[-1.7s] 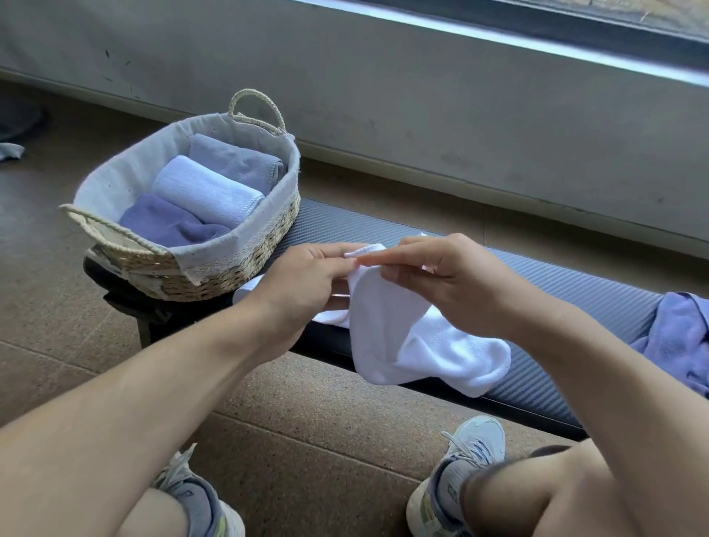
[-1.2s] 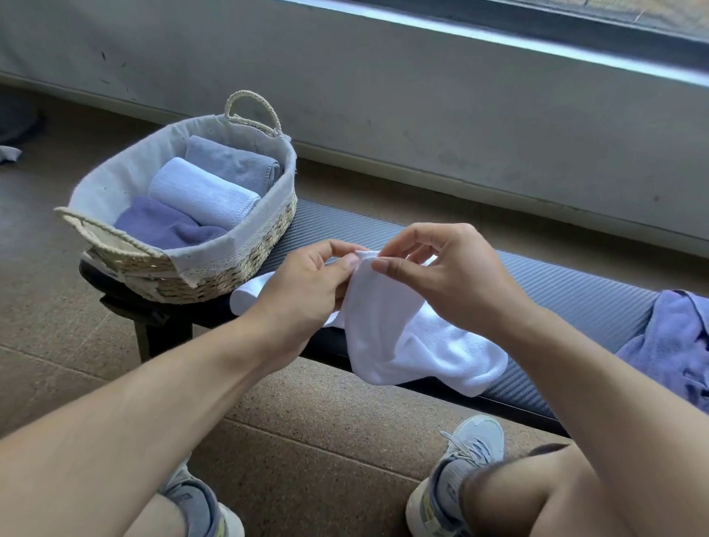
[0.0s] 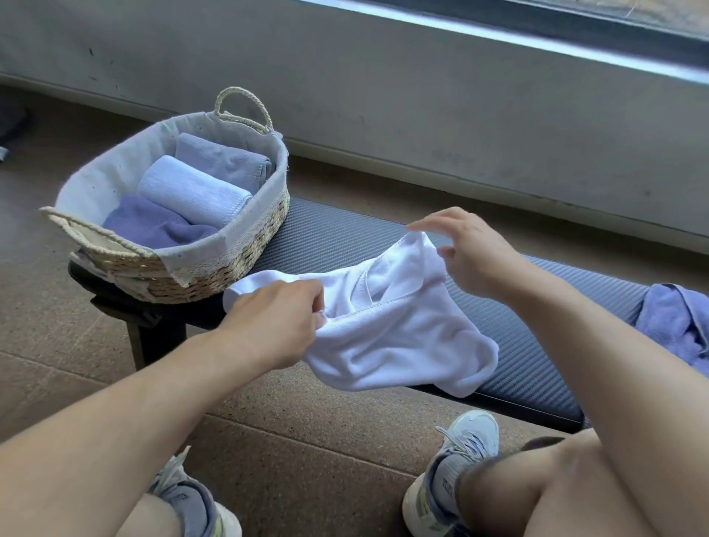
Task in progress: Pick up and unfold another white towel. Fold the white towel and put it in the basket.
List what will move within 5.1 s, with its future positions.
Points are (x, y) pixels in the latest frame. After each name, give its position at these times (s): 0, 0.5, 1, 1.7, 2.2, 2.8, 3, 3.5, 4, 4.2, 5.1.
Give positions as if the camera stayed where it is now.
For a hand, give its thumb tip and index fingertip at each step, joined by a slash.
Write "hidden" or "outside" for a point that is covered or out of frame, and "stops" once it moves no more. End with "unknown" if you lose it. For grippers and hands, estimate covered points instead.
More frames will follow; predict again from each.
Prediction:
white towel: (388, 323) (371, 343) (385, 461) (392, 353) (391, 341) (393, 334) (392, 325) (389, 314) (393, 305) (395, 321) (396, 302)
left hand: (326, 309)/(315, 311) (281, 351)/(283, 351) (312, 402)/(312, 403) (294, 244)/(288, 249) (293, 236)/(295, 240) (290, 240)/(292, 245) (293, 230)/(298, 234) (317, 246)/(334, 220) (329, 252)/(333, 222) (312, 288)/(302, 290) (293, 322)/(284, 333)
right hand: (445, 249)/(408, 232) (437, 291)/(459, 283) (478, 389)/(456, 366) (479, 305)/(506, 280) (466, 314)/(490, 296) (464, 269)/(478, 269) (464, 266)/(473, 270) (476, 237)/(474, 237) (452, 240)/(451, 214) (363, 284)/(371, 286) (358, 299)/(344, 282)

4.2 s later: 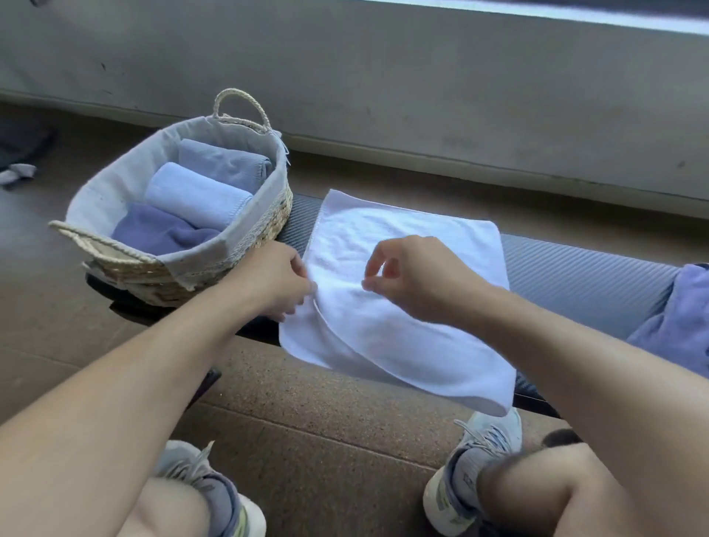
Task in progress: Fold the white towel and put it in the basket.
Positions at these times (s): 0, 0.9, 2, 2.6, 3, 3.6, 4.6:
white towel: (399, 316) (399, 296) (396, 296) (392, 297) (392, 301) (385, 303) (394, 300)
left hand: (315, 286)/(305, 288) (295, 321)/(288, 332) (279, 324)/(272, 333) (302, 290)/(278, 287) (265, 294)/(268, 303) (366, 262)/(352, 229) (375, 225)/(349, 200)
right hand: (364, 279)/(372, 281) (361, 295)/(348, 278) (356, 303)/(349, 275) (353, 298)/(358, 254) (400, 259)/(415, 229) (392, 266)/(399, 236) (463, 261)/(494, 269)

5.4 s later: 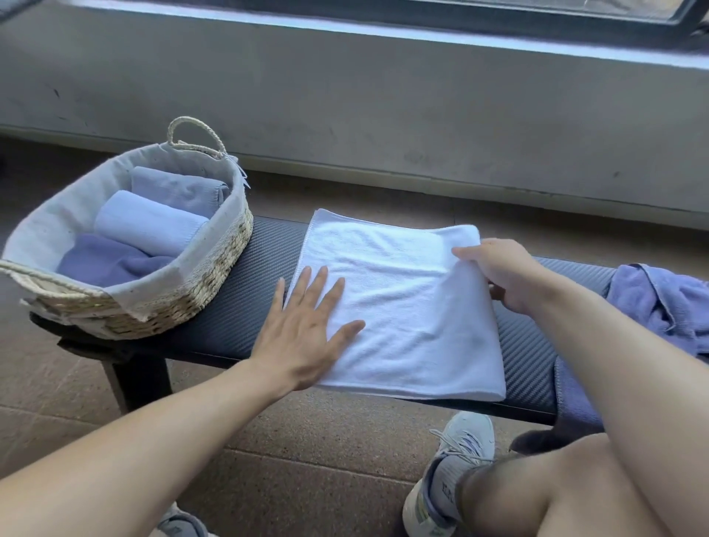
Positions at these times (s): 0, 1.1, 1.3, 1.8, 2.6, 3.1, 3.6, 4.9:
white towel: (397, 308) (341, 311) (337, 308) (340, 302) (357, 323) (362, 345) (376, 219) (367, 299)
left hand: (361, 319)/(341, 271) (307, 326)/(298, 297) (294, 331)/(282, 299) (330, 347)/(318, 301) (274, 294)/(288, 266) (304, 318)/(276, 311) (267, 222)/(266, 225) (338, 291)/(309, 248)
right hand: (452, 252)/(454, 257) (316, 247)/(314, 242) (297, 256)/(299, 244) (352, 256)/(346, 240) (414, 284)/(428, 266) (421, 313)/(445, 302) (460, 237)/(487, 225) (405, 282)/(422, 250)

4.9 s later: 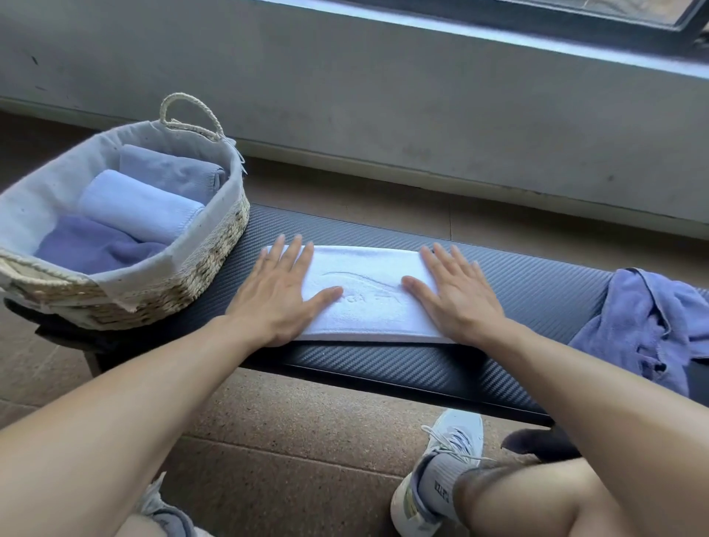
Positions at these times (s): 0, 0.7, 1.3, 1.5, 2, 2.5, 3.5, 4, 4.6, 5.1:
white towel: (368, 295) (369, 292) (374, 294) (371, 294) (380, 291) (413, 297) (352, 308) (353, 308) (353, 302) (346, 301)
left hand: (340, 286)/(309, 240) (347, 278)/(343, 243) (333, 289)/(316, 246) (301, 270)/(264, 235) (372, 287)/(363, 241) (413, 312)/(416, 276) (297, 265)/(311, 271) (311, 265)/(319, 272) (310, 286)/(315, 260) (300, 266)/(301, 228)
right hand: (408, 279)/(424, 247) (354, 287)/(361, 249) (430, 277)/(452, 250) (450, 275)/(473, 289) (433, 275)/(435, 271) (448, 251)/(453, 256) (323, 290)/(322, 286) (326, 274)/(323, 255) (331, 280)/(345, 238) (307, 303)/(332, 249)

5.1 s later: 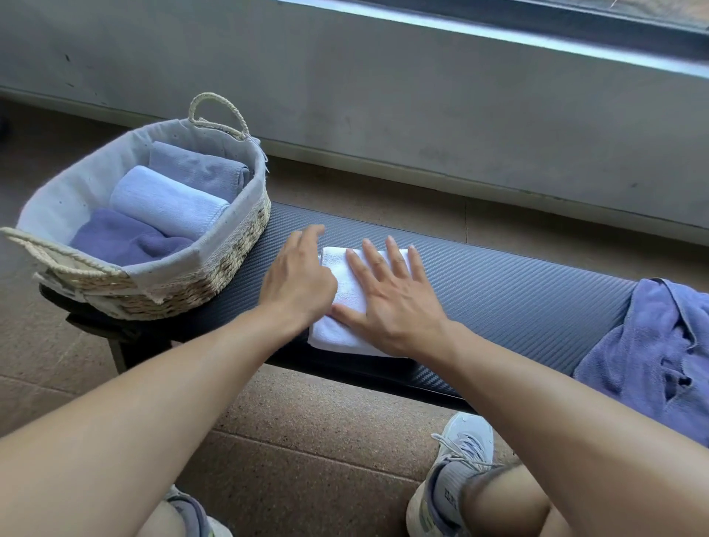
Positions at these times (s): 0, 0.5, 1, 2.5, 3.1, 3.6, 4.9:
white towel: (363, 301) (369, 307) (364, 301) (373, 304) (356, 291) (353, 328) (341, 323)
left hand: (320, 264)/(321, 228) (350, 266)/(340, 243) (361, 285)/(346, 246) (368, 288)/(360, 242) (380, 332)/(364, 264) (326, 357)/(335, 311) (350, 359)/(329, 301)
right hand: (327, 301)/(351, 249) (363, 287)/(378, 239) (370, 281)/(380, 246) (393, 283)/(417, 299) (391, 286)/(388, 277) (385, 334)/(382, 312) (354, 360)/(347, 296)

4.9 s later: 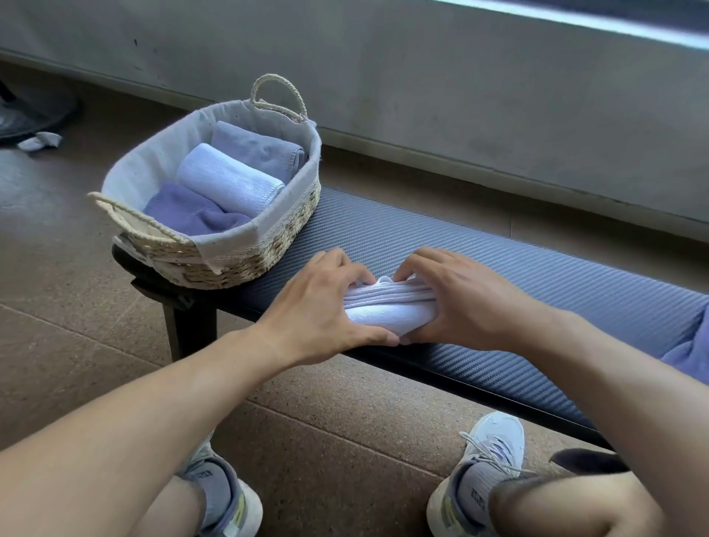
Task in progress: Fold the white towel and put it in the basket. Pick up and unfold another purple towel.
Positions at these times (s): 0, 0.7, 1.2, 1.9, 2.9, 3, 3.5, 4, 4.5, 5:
white towel: (388, 308) (391, 320) (337, 222) (211, 197) (225, 198) (226, 200) (233, 202) (185, 188) stops
purple towel: (692, 354) (692, 354) (692, 354) (692, 354) (692, 354) (692, 354) (692, 354) (692, 354) outside (481, 322)
left hand: (395, 344)/(376, 286) (388, 316)/(391, 302) (252, 113)/(255, 120) (139, 163)/(160, 197) (154, 202)/(173, 190) (157, 203)/(169, 200) (189, 179)/(189, 152) (432, 239)/(432, 208) (483, 308)/(485, 274) (385, 282)/(403, 241)
right hand: (398, 345)/(394, 282) (402, 332)/(384, 286) (354, 221)/(344, 222) (212, 173)/(243, 185) (234, 195)/(206, 171) (242, 196)/(217, 176) (255, 154)/(246, 139) (518, 239)/(517, 222) (654, 332)/(654, 310) (428, 321)/(411, 308)

